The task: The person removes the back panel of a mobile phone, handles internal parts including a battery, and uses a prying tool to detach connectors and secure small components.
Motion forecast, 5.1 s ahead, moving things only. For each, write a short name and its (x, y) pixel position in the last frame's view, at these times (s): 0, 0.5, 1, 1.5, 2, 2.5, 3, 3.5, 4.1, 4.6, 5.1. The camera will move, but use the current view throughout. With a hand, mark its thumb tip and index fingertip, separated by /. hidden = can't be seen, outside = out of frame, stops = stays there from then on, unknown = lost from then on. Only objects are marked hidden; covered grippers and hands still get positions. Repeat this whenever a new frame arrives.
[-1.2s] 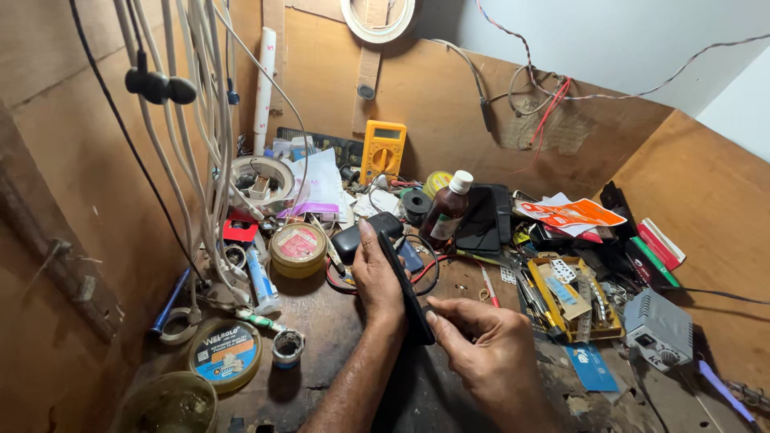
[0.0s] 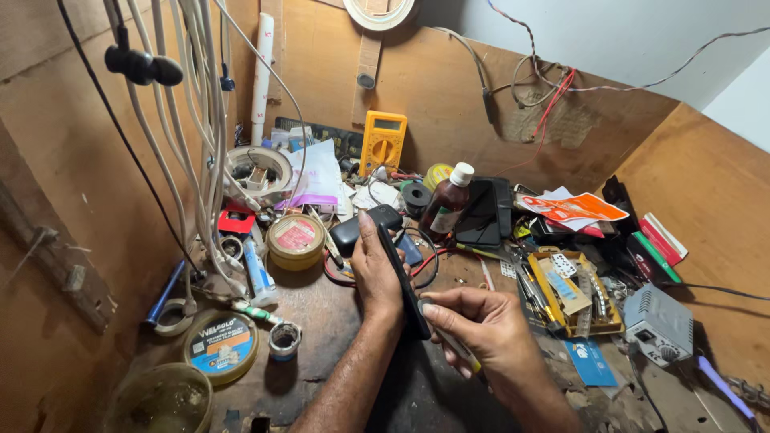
thin metal prying tool: (455, 343) (427, 303) (434, 284) (414, 282) (415, 281) (416, 280) (417, 281) (406, 264) (398, 256) stops
right hand: (429, 310)/(422, 309) (428, 319)/(426, 298) (439, 293)/(435, 283) (419, 287)/(415, 287) (421, 288)/(423, 280) (420, 285)/(423, 286) (424, 288)/(421, 287) (414, 266)/(408, 263) (401, 261)/(402, 252) (400, 267)/(400, 260) (402, 265)/(398, 271)

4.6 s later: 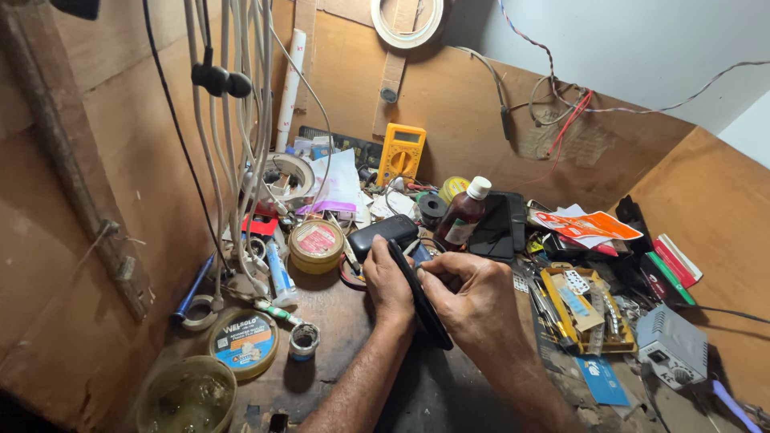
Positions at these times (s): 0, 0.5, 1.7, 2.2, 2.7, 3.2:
thin metal prying tool: (417, 268) (417, 269) (423, 276) (422, 277) (422, 277) (435, 277)
right hand: (420, 274)/(420, 267) (421, 273)/(417, 278) (427, 284)/(426, 285) (429, 285)/(424, 286) (430, 289)/(429, 286) (448, 283)/(442, 280)

